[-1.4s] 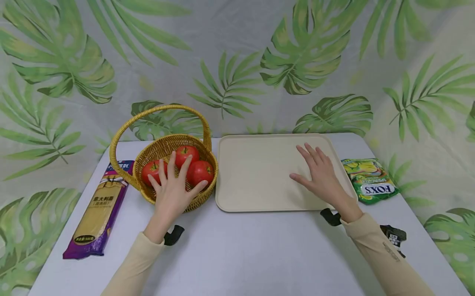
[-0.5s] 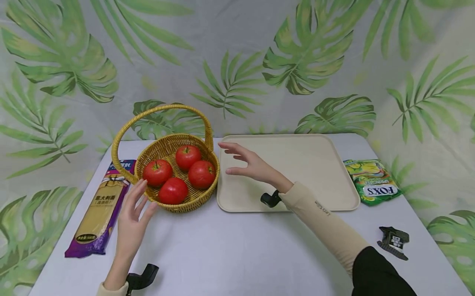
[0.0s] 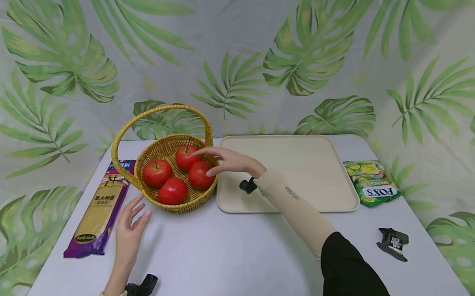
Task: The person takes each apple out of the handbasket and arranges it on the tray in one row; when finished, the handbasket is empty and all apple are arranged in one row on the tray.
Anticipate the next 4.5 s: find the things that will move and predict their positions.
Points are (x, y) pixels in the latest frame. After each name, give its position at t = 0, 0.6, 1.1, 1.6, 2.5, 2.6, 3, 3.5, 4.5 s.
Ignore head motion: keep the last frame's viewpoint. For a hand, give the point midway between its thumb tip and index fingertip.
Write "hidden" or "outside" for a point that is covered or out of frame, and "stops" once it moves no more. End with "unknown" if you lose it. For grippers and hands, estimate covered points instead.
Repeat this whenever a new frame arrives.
red apple: (201, 174) (200, 175) (199, 177) (195, 178) (204, 161) (210, 159) (233, 155) (239, 164) (238, 168)
left hand: (151, 201) (161, 196) stops
right hand: (204, 164) (200, 175) (200, 180) (194, 179) (202, 159) (207, 157) (231, 152) (236, 160) (237, 157)

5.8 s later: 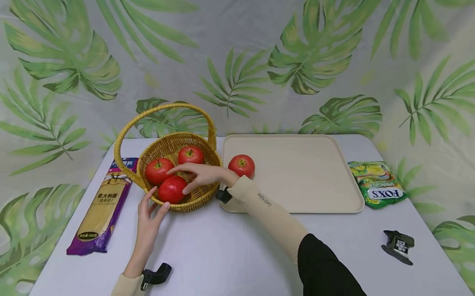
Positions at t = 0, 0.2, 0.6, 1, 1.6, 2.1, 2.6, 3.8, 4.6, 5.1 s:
red apple: (172, 189) (172, 189) (174, 190) (176, 190) (200, 162) (234, 147) (265, 152) (272, 168) stops
right hand: (179, 182) (177, 186) (176, 187) (177, 186) (204, 160) (241, 146) (271, 152) (279, 165) (237, 152) (202, 154)

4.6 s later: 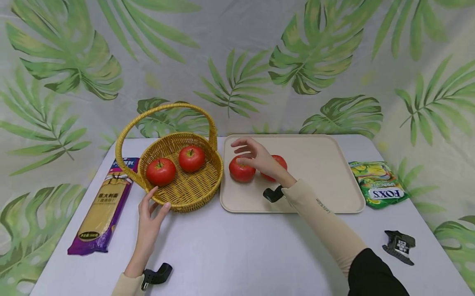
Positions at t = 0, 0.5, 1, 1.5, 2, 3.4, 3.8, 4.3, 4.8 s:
red apple: (191, 159) (191, 159) (191, 159) (191, 159) (190, 159) (197, 157) (220, 152) (253, 147) (285, 147)
right hand: (238, 152) (203, 154) (191, 151) (192, 151) (192, 154) (198, 153) (222, 147) (256, 142) (288, 142)

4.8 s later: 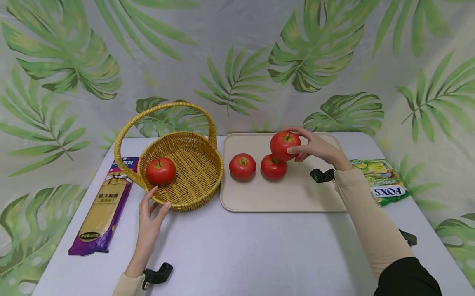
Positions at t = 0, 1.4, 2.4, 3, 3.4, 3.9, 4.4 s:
red apple: (285, 146) (303, 167) stops
right hand: (288, 141) (308, 153) (224, 153) (185, 158) (173, 160) (170, 163) (165, 167)

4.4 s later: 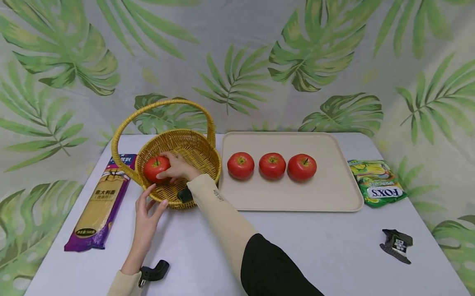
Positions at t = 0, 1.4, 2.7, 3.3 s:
red apple: (157, 169) (223, 148) (330, 147) (336, 168)
right hand: (163, 165) (228, 143) (337, 143) (343, 163)

